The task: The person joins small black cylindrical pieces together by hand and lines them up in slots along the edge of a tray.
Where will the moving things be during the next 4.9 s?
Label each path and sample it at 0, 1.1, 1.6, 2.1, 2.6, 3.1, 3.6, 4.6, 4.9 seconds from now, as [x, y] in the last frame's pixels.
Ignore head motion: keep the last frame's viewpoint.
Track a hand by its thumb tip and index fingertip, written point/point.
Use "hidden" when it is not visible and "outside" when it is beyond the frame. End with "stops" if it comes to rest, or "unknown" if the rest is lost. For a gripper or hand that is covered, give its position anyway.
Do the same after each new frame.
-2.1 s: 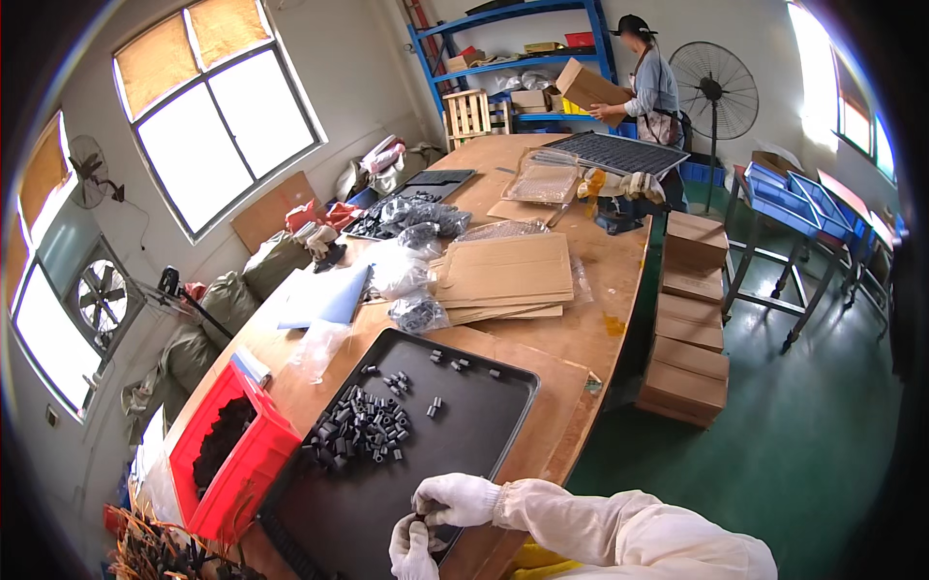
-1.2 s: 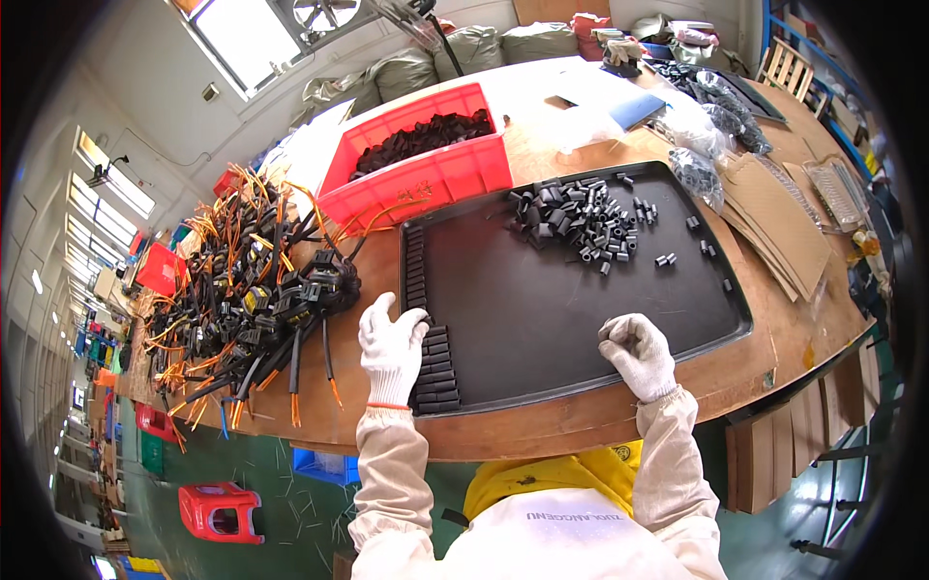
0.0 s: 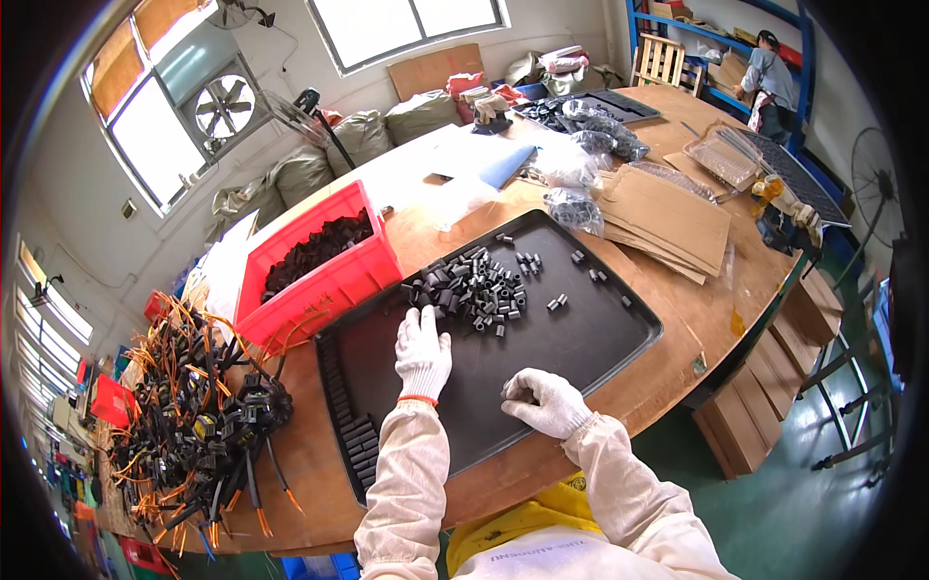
black cylindrical sleeve: hidden hidden [467, 373] [476, 380] [486, 389] stops
left hand: [443, 336]/[427, 308] [465, 374]/[453, 354] [463, 356]/[457, 355] [482, 358]/[479, 352] [485, 369]/[492, 361] [482, 369]/[481, 363] [485, 369]/[485, 362] [473, 370]/[475, 360] [475, 369]/[477, 358]
right hand: [507, 407]/[510, 397] [497, 357]/[505, 335] [491, 363]/[490, 346] [495, 360]/[489, 351] [498, 361]/[488, 352] [501, 352]/[493, 333] [495, 355]/[492, 344] [483, 370]/[478, 358] [482, 370]/[479, 357]

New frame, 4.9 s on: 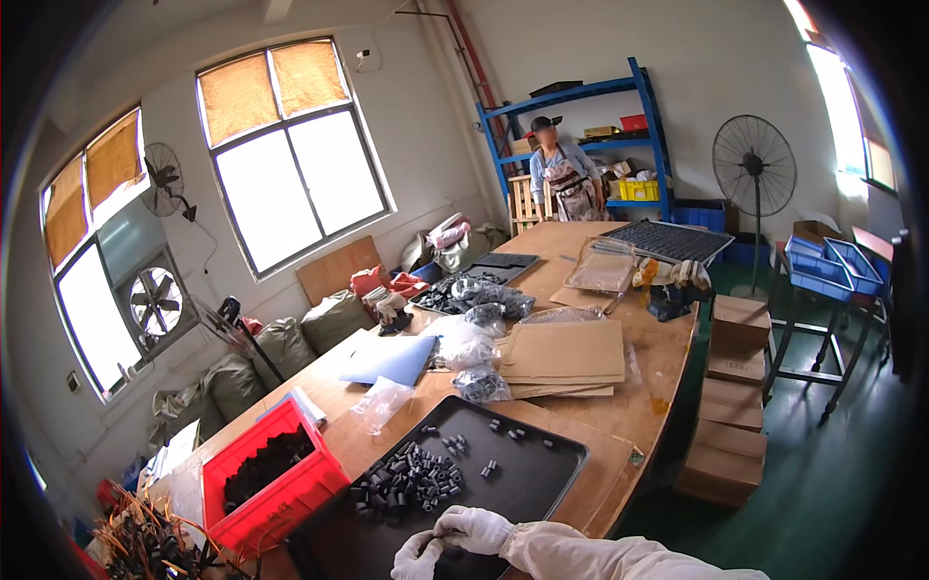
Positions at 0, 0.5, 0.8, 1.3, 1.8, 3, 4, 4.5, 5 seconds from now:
black cylindrical sleeve: [437, 538] [435, 536] [433, 534] [431, 532] [436, 535] outside hidden hidden hidden
black cylindrical sleeve: [451, 551] [451, 551] [451, 551] [451, 551] [451, 551] hidden hidden [439, 545] [433, 536]
left hand: [437, 542]/[436, 533] [436, 542]/[430, 531] [439, 542]/[434, 533] [429, 538]/[427, 534] [426, 543]/[427, 538] outside [423, 570]/[414, 550] [449, 552]/[435, 532] [442, 542]/[431, 532]
right hand: [444, 541]/[437, 532] [440, 539]/[439, 530] [442, 535]/[442, 529] [438, 537]/[429, 526] [439, 545]/[434, 530] [456, 537]/[448, 531] [442, 535]/[434, 528] [441, 537]/[435, 514] [449, 524]/[444, 510]

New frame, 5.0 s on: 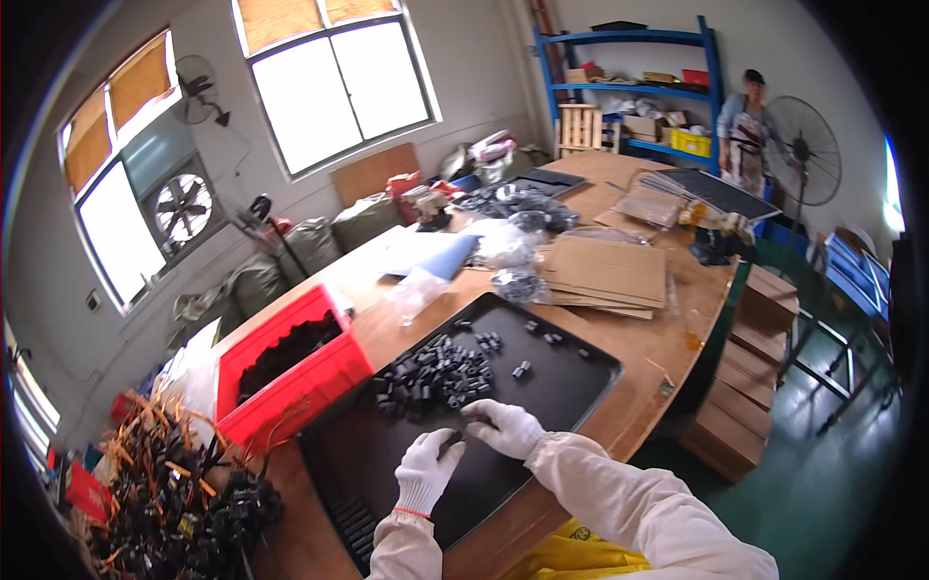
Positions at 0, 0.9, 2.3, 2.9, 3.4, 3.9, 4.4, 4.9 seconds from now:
black cylindrical sleeve: [453, 438] [439, 449] [435, 437] [409, 441] [403, 432] [415, 437] [419, 444] [424, 440]
left hand: [461, 447]/[450, 435] [445, 452]/[436, 447] [440, 445]/[431, 441] [410, 451]/[409, 442] [410, 441]/[404, 432] [421, 447]/[414, 436] [418, 455]/[418, 445] [422, 449]/[427, 442]
right hand: [471, 428]/[467, 412] [423, 394]/[405, 366] [432, 423]/[425, 416] [420, 446]/[414, 434] [450, 383]/[445, 376] [458, 416]/[457, 403] [426, 437]/[417, 427] [425, 432]/[422, 421]

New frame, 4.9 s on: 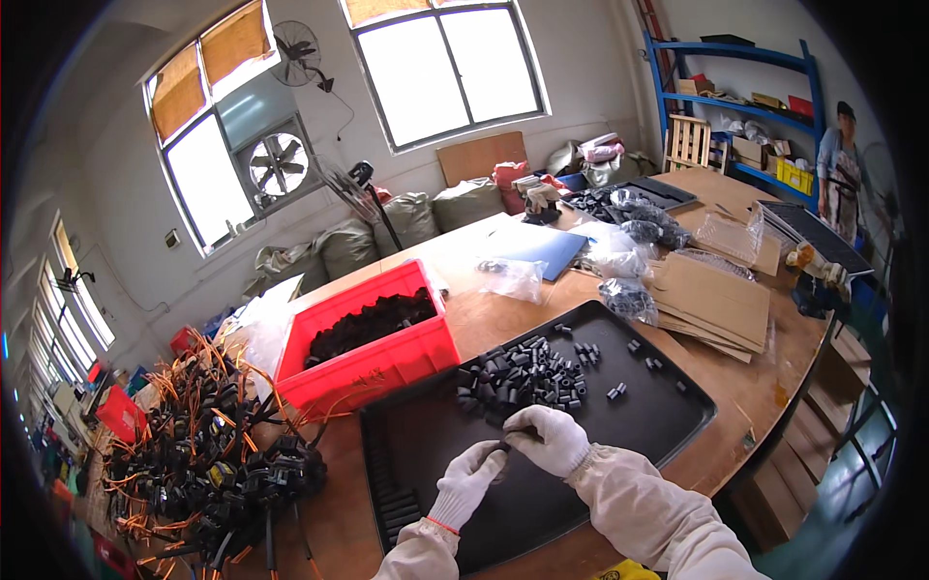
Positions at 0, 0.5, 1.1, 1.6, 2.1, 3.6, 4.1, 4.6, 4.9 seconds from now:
right hand: [508, 440]/[508, 427] [499, 456]/[493, 445] [512, 457]/[512, 447] [504, 460]/[494, 444] [509, 457]/[496, 442] [494, 456]/[493, 441] [493, 458]/[493, 444] [497, 460]/[487, 445] [498, 465]/[485, 450]

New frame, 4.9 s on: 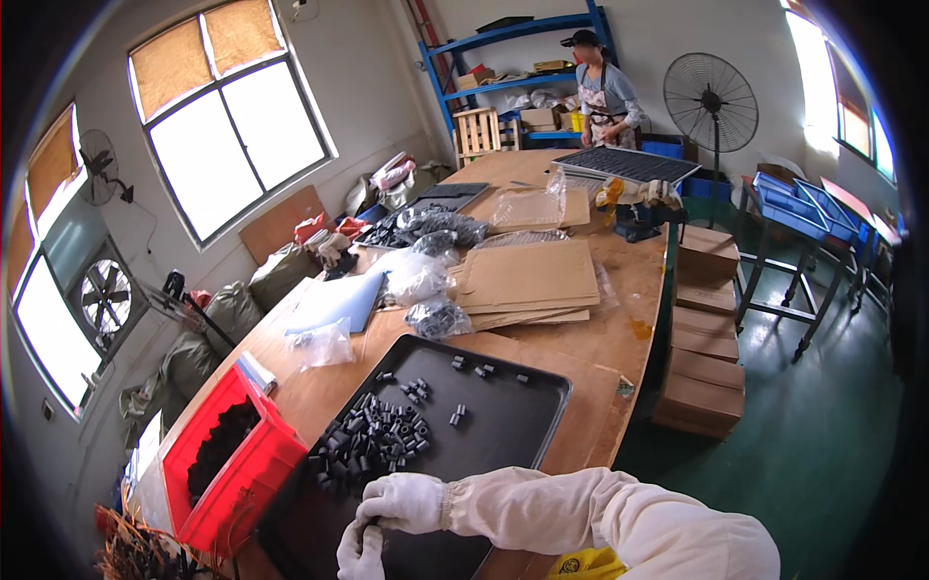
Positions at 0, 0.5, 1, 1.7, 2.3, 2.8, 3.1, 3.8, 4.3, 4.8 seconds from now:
black cylindrical sleeve: hidden hidden hidden hidden [382, 504] [386, 499] [391, 500] [392, 476] [393, 479] [396, 483]
left hand: [370, 526]/[370, 515] [308, 534]/[301, 524] outside/[318, 575] [372, 518]/[354, 498] [386, 511]/[375, 504] [391, 506]/[376, 505] [395, 503]/[377, 502] [393, 483]/[393, 476] [390, 485]/[394, 475] [394, 486]/[400, 480]
right hand: [383, 525]/[362, 518] [383, 488]/[368, 478] [383, 492]/[370, 485] [405, 415]/[395, 411] [419, 462]/[414, 449] [423, 465]/[416, 450] [428, 459]/[420, 448] [401, 468]/[386, 468] [408, 476]/[393, 472] [406, 482]/[396, 477]

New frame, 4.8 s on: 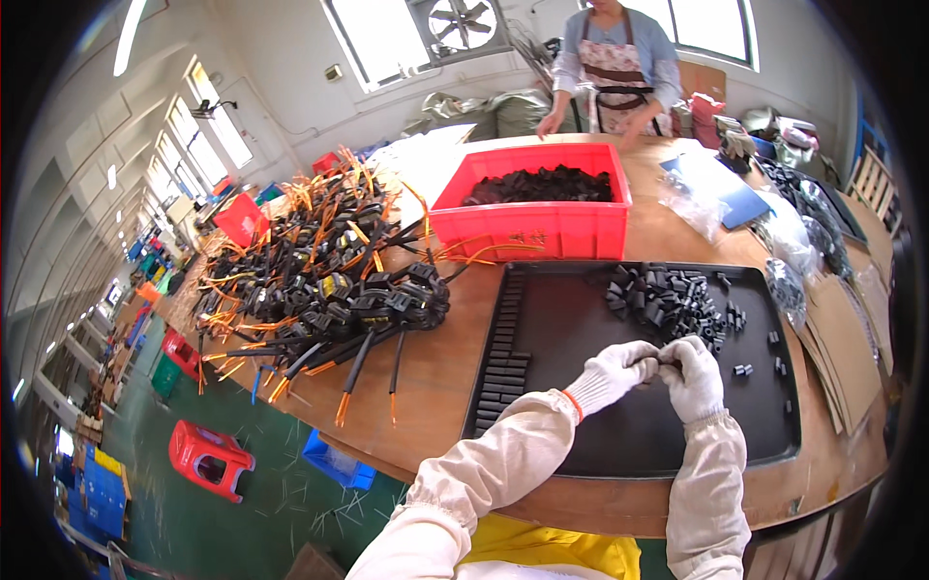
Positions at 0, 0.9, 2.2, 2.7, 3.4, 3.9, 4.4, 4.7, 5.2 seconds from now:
black cylindrical sleeve: hidden hidden [610, 348] [632, 352] [655, 360] [650, 365] hidden hidden hidden
left hand: [655, 362]/[658, 362] [502, 350]/[522, 348] [610, 357]/[604, 339] [626, 357]/[632, 350] [651, 363]/[657, 360] [637, 368]/[641, 357] [512, 338]/[518, 330] [521, 342]/[523, 333] [609, 372]/[608, 351]
right hand: [662, 369]/[667, 359] [647, 365]/[658, 337] [694, 370]/[701, 355] [660, 366]/[666, 349] [669, 375]/[669, 361] [664, 382]/[665, 369] [651, 375]/[656, 361] [661, 376]/[662, 365] [643, 367]/[645, 361]

